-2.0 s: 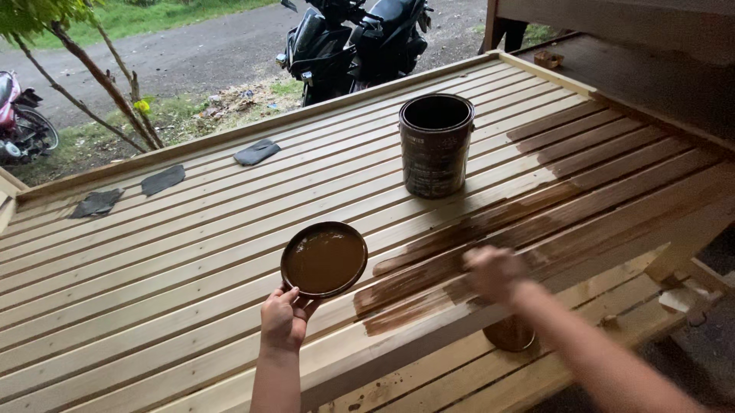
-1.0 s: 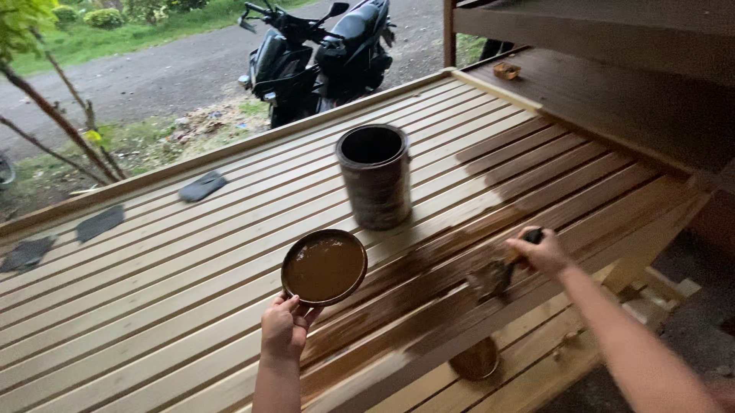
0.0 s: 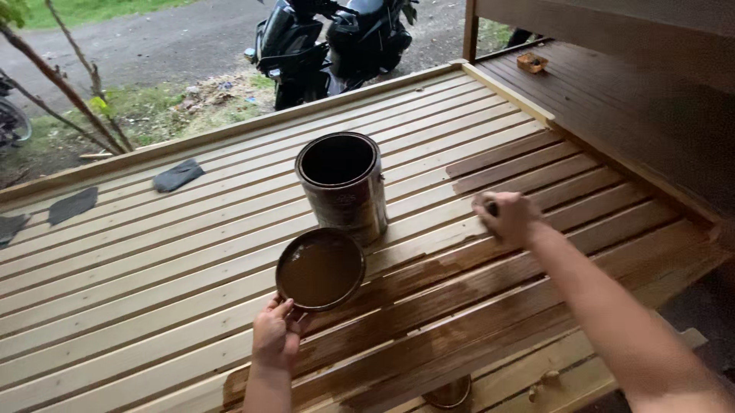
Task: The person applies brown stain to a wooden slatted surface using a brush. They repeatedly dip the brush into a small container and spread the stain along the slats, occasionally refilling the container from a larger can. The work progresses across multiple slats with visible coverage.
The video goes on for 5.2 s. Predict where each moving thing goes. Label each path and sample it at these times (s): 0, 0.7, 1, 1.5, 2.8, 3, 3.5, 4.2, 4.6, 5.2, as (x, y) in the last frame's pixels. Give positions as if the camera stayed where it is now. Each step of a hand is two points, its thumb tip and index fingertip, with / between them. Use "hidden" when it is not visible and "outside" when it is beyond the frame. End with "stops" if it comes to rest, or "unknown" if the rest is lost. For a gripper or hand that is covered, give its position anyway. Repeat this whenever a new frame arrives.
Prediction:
round can lid holding brown stain: (320, 270) (315, 266) (304, 272) (223, 307) (205, 308) (202, 307) (219, 301) (299, 272) (320, 270) (259, 294)
paintbrush with dark handle: (493, 218) (481, 225) (430, 260) (271, 331) (345, 285) (331, 273) (350, 296) (493, 249) (543, 219) (371, 282)
left hand: (287, 300)/(292, 286) (280, 296)/(287, 281) (268, 304)/(274, 286) (187, 343)/(193, 322) (166, 344)/(175, 325) (164, 344)/(173, 323) (183, 337)/(192, 318) (267, 304)/(272, 288) (290, 302)/(294, 287) (226, 330)/(230, 311)
right hand: (471, 210)/(481, 207) (463, 217)/(474, 216) (419, 264)/(433, 251) (263, 329)/(267, 319) (344, 257)/(354, 264) (325, 248)/(333, 254) (351, 263)/(361, 269) (500, 218)/(509, 227) (532, 196)/(542, 198) (365, 280)/(375, 268)

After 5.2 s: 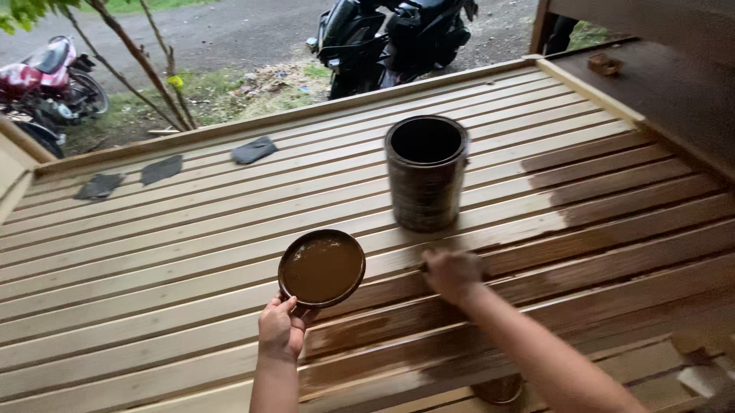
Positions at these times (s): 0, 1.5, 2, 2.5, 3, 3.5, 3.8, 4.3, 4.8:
round can lid holding brown stain: (322, 268) (401, 252) (382, 256) (333, 266) (370, 261) (369, 258) (374, 257) (376, 256) (380, 251)
paintbrush with dark handle: (430, 270) (611, 255) (538, 269) (400, 332) (584, 291) (529, 293) (494, 318) (480, 313) (501, 307)
left hand: (291, 297)/(294, 281) (371, 274)/(375, 264) (351, 280)/(357, 268) (302, 287)/(307, 275) (335, 283)/(342, 270) (335, 281)/(341, 270) (340, 277)/(345, 266) (340, 277)/(347, 264) (345, 273)/(349, 262)
right hand: (424, 267)/(434, 257) (621, 225)/(629, 232) (527, 251)/(539, 258) (402, 306)/(408, 314) (569, 265)/(578, 271) (511, 273)/(516, 276) (483, 292)/(490, 299) (475, 292)/(480, 300) (496, 274)/(503, 284)

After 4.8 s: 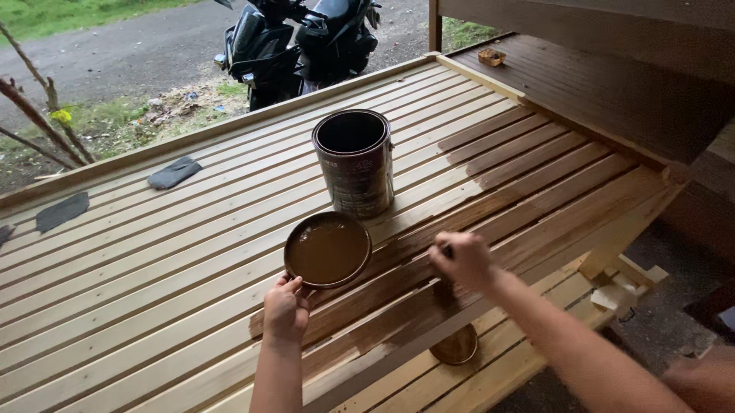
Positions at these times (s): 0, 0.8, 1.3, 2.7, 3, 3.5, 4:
round can lid holding brown stain: (328, 249) (328, 249) (317, 248) (239, 281) (251, 275) (285, 262) (347, 236)
paintbrush with dark handle: (446, 273) (430, 285) (454, 248) (350, 328) (379, 300) (363, 322) (519, 240)
left hand: (298, 277)/(300, 266) (297, 277)/(302, 263) (285, 276)/(292, 260) (204, 319)/(212, 301) (218, 311)/(225, 292) (253, 293)/(258, 274) (320, 265)/(323, 253)
right hand: (436, 245)/(443, 253) (425, 279)/(445, 279) (442, 238)/(454, 241) (357, 300)/(365, 304) (375, 274)/(379, 274) (367, 294)/(376, 295) (526, 214)/(530, 217)

